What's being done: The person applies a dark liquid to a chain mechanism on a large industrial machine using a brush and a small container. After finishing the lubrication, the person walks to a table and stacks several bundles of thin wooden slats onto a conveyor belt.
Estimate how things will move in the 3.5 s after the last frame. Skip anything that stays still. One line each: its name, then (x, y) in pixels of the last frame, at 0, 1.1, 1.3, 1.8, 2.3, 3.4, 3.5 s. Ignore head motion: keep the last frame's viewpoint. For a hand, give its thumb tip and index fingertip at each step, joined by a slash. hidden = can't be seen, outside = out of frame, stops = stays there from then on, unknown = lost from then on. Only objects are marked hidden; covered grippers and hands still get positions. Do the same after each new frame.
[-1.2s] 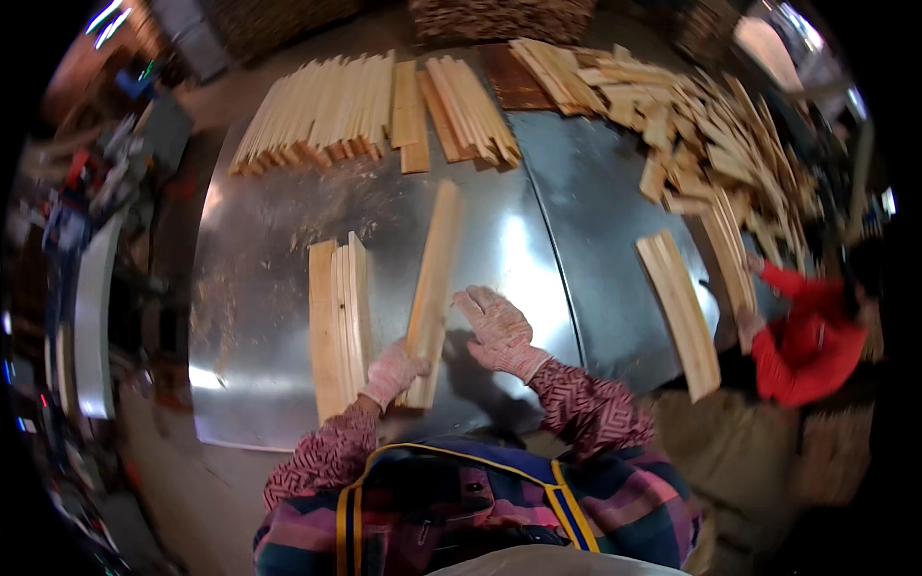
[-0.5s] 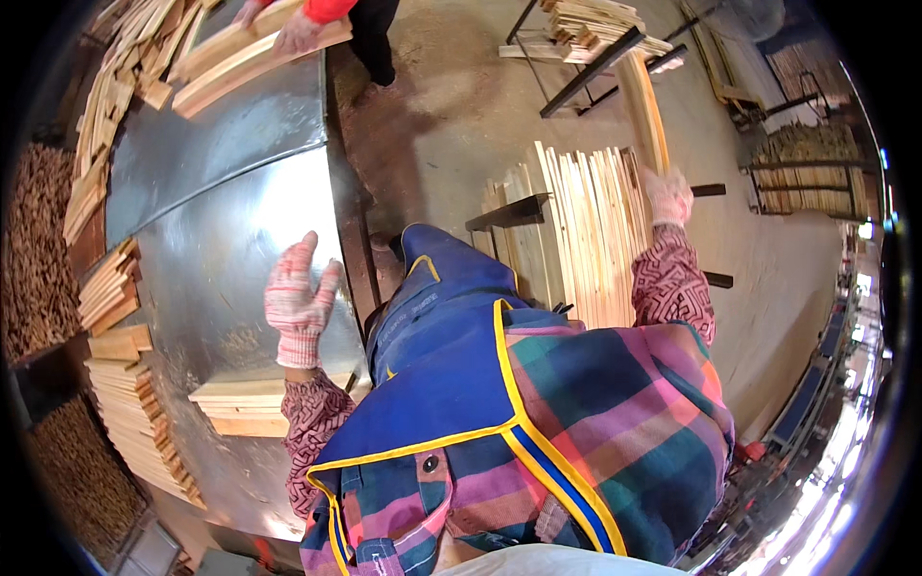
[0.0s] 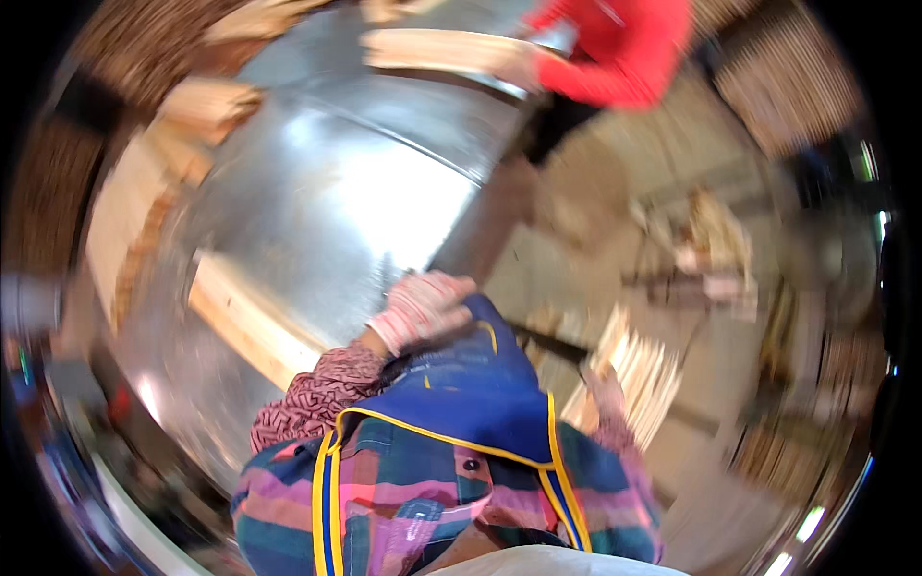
bundle of thin wooden slats: (209, 108) (209, 108) (211, 95) (183, 132) (187, 129) (436, 113) (451, 123)
small stack of flat wooden slats: (177, 151) (177, 151) (173, 148) (159, 164) hidden hidden hidden
left hand: (467, 320)/(467, 289) (214, 164)/(183, 177) (203, 152)/(179, 174) (188, 168)/(176, 177) (175, 152)/(174, 160) (357, 256)/(347, 245) (360, 252)/(350, 241)
right hand: (594, 366)/(607, 366) (246, 106)/(240, 72) (243, 97)/(237, 79) (202, 129)/(202, 113) (198, 132)/(197, 118) (493, 104)/(513, 73) (504, 111)/(525, 81)

